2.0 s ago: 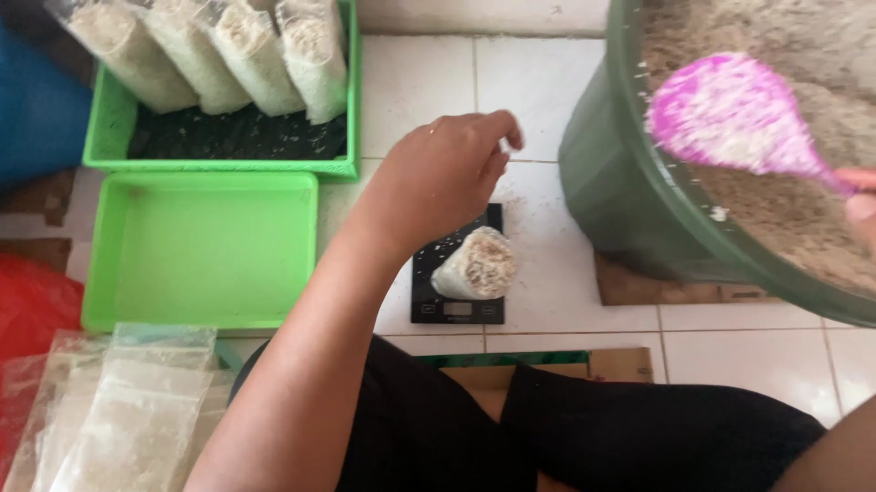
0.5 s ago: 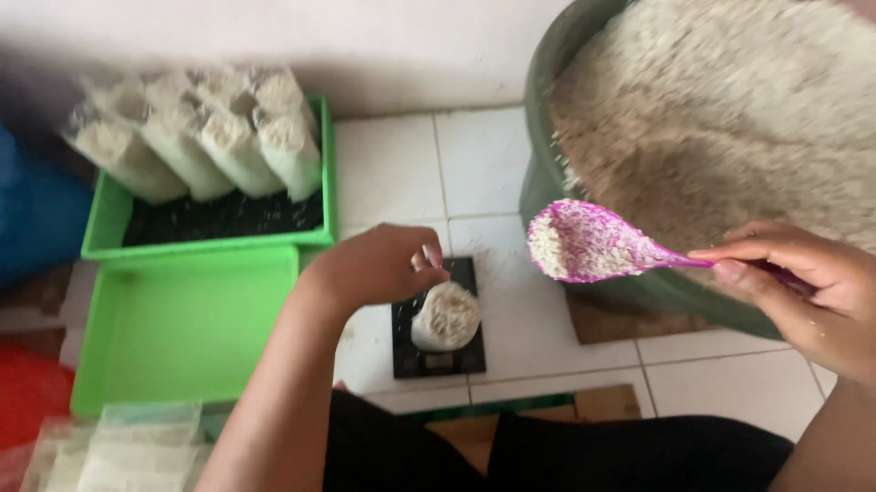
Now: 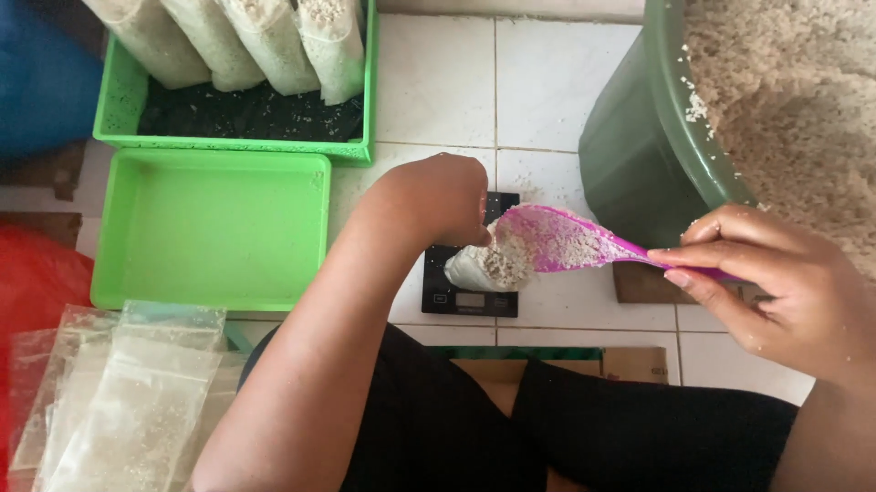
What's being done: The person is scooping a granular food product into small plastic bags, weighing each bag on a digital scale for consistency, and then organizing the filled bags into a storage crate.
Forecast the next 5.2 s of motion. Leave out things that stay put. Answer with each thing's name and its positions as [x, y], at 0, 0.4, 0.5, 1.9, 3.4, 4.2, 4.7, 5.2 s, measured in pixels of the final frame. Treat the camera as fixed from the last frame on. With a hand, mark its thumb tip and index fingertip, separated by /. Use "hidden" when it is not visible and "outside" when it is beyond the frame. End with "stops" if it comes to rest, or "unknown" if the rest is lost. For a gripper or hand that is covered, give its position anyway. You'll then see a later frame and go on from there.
pink plastic scoop: [589, 245] [582, 246] [582, 246] [586, 254] [798, 198] [773, 221] [782, 232] [782, 232]
left hand: [475, 243]/[466, 225] [467, 251]/[464, 228] [462, 247]/[462, 229] [452, 229]/[454, 225] [634, 205]/[690, 131] [556, 160]/[564, 93] [427, 231]/[438, 203] [478, 247]/[465, 242]
right hand: [685, 281]/[661, 255] [673, 287]/[653, 270] [675, 287]/[653, 270] [680, 302]/[658, 267] outside/[871, 209] [847, 204]/[855, 203] outside [558, 289]/[549, 269]

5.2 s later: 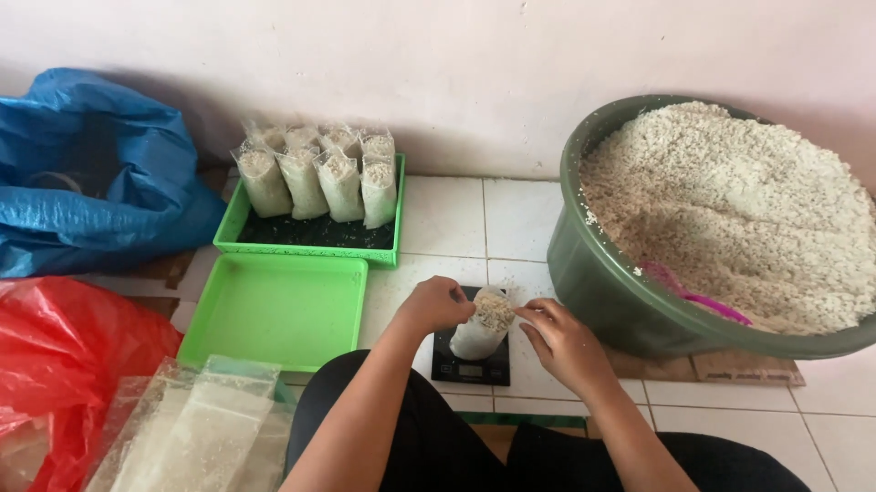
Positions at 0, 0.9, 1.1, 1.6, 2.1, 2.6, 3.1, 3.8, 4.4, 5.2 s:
clear plastic bag of grains: [483, 324] [472, 248] [462, 237] stops
left hand: [471, 309]/[463, 309] [454, 236]/[451, 242] [448, 228]/[445, 233] [450, 227]/[444, 231] [456, 218]/[439, 226] [441, 218]/[442, 223] [444, 225]/[444, 229] [447, 226]/[438, 231] [450, 214]/[436, 217] [447, 212]/[435, 217]
right hand: [525, 328]/[517, 314] [506, 244]/[501, 246] [493, 230]/[489, 230] [491, 228]/[488, 230] [493, 237]/[492, 231] [495, 224]/[493, 225] [489, 231]/[486, 233] stops

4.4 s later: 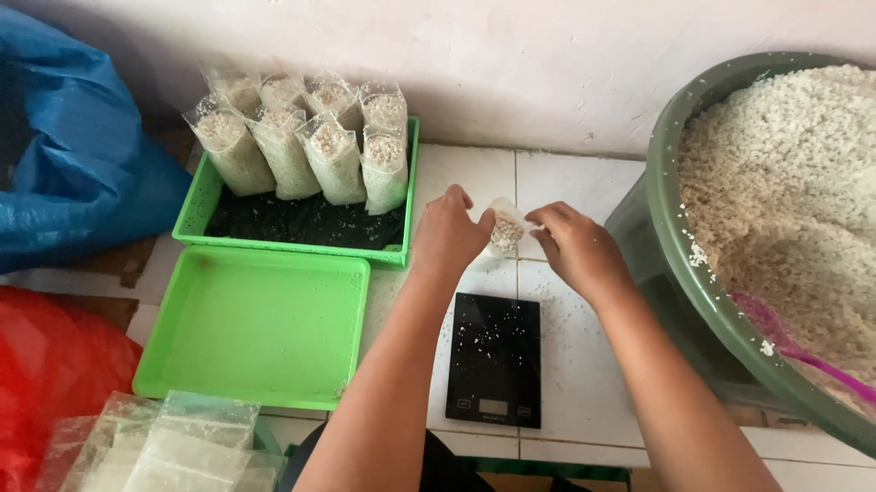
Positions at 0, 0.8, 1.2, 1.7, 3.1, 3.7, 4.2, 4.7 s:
clear plastic bag of grains: [502, 235] [498, 235] [490, 238] [491, 227] [188, 173] [203, 189] [235, 198] [235, 198]
left hand: [486, 212]/[466, 213] [483, 209]/[466, 213] [479, 283]/[453, 251] [529, 258]/[468, 225] [245, 180]/[161, 153] [250, 202]/[163, 170] [226, 221]/[148, 201] [679, 193]/[668, 152]
right hand: [541, 235]/[535, 227] [537, 236]/[532, 233] [524, 241]/[518, 237] [519, 227]/[521, 239] unknown

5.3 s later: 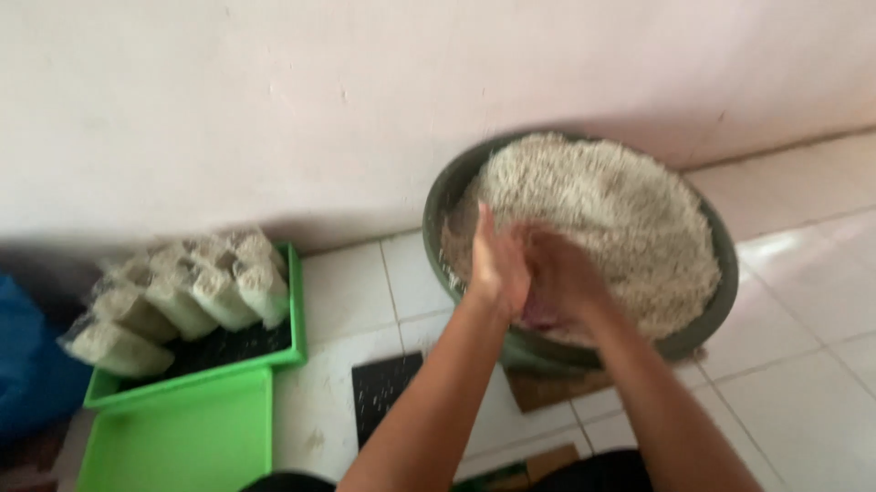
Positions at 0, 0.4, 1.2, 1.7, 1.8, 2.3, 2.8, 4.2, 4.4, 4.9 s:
clear plastic zip bag: outside outside outside outside outside outside outside [391, 238] [453, 270] [475, 304]
left hand: [477, 205]/[515, 215] [483, 195]/[516, 195] [553, 246]/[506, 208] outside/[155, 434] outside outside outside [434, 263]/[323, 181] [489, 294]/[431, 234] [501, 325]/[457, 267]
right hand: [529, 246]/[519, 231] [546, 241]/[548, 220] [661, 202]/[615, 174] [449, 334]/[420, 281] [356, 375]/[315, 339] [229, 435]/[173, 463] [232, 436]/[173, 465] [583, 312]/[574, 288] [619, 316]/[618, 306] [610, 309]/[616, 302]

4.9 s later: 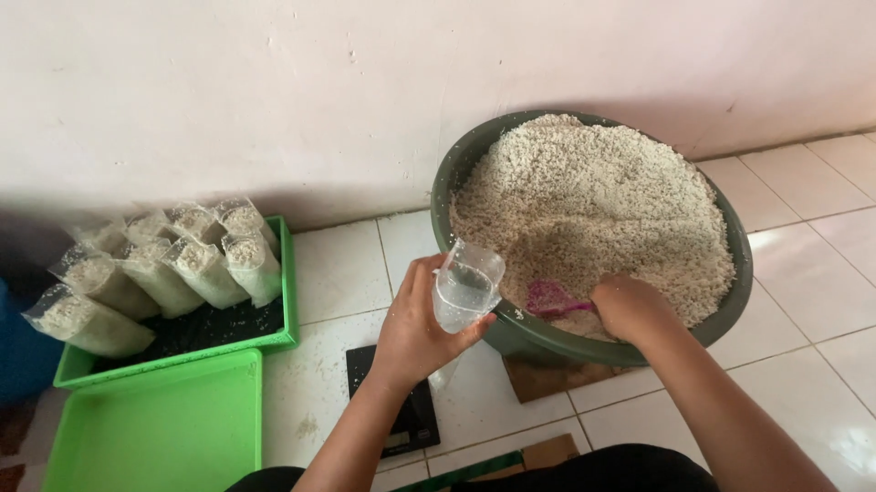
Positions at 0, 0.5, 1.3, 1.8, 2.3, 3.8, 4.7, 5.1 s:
pink plastic scoop: [565, 302] [597, 231] [549, 277] [576, 265] [613, 215] [584, 230] [568, 264] [579, 224]
clear plastic zip bag: [463, 298] [463, 300] [476, 314] [498, 294] [527, 257] [472, 286] [481, 292] [490, 284]
left hand: [493, 328]/[449, 262] [492, 323]/[451, 265] [496, 341]/[469, 273] [517, 319]/[479, 252] [554, 287]/[513, 215] [493, 321]/[455, 254] [504, 318]/[464, 254] [510, 309]/[468, 248]
right hand: [600, 307]/[606, 300] [636, 245]/[632, 246] [574, 277]/[573, 284] [615, 266]/[608, 269] [658, 218]/[648, 216] [611, 242]/[611, 240] [609, 261]/[599, 265] [630, 216]/[620, 219]

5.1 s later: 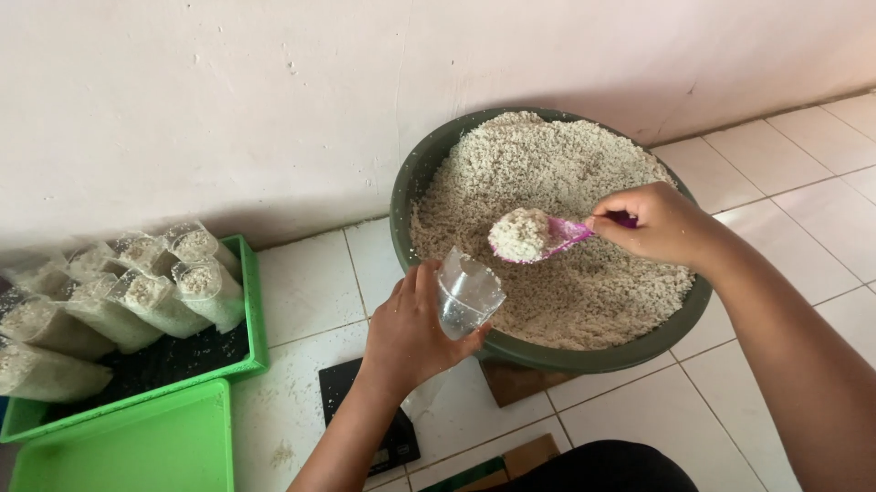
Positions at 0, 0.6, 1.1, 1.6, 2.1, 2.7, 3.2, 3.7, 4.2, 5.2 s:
pink plastic scoop: [550, 235] [504, 264] [472, 253] [553, 242] [525, 293] [525, 284] [564, 239] [513, 258] [447, 267] [508, 260]
clear plastic zip bag: [461, 305] [465, 303] [453, 296] [443, 295] [441, 298] [451, 302] [464, 310] [460, 310] [447, 299] [446, 303]
left hand: [485, 328]/[438, 265] [487, 332]/[437, 263] [480, 321]/[426, 258] [469, 309]/[415, 255] [466, 323]/[419, 256] [475, 325]/[431, 261] [487, 334]/[439, 269] [483, 335]/[434, 269] [475, 324]/[422, 261] [470, 326]/[421, 263]
right hand: [602, 222]/[593, 224] [542, 236]/[550, 249] [536, 228]/[532, 241] [596, 230]/[600, 249] [556, 288]/[551, 291] [552, 276]/[551, 280] [608, 234]/[601, 236] [552, 237]/[554, 243] [498, 245]/[500, 255] [540, 265]/[528, 261]

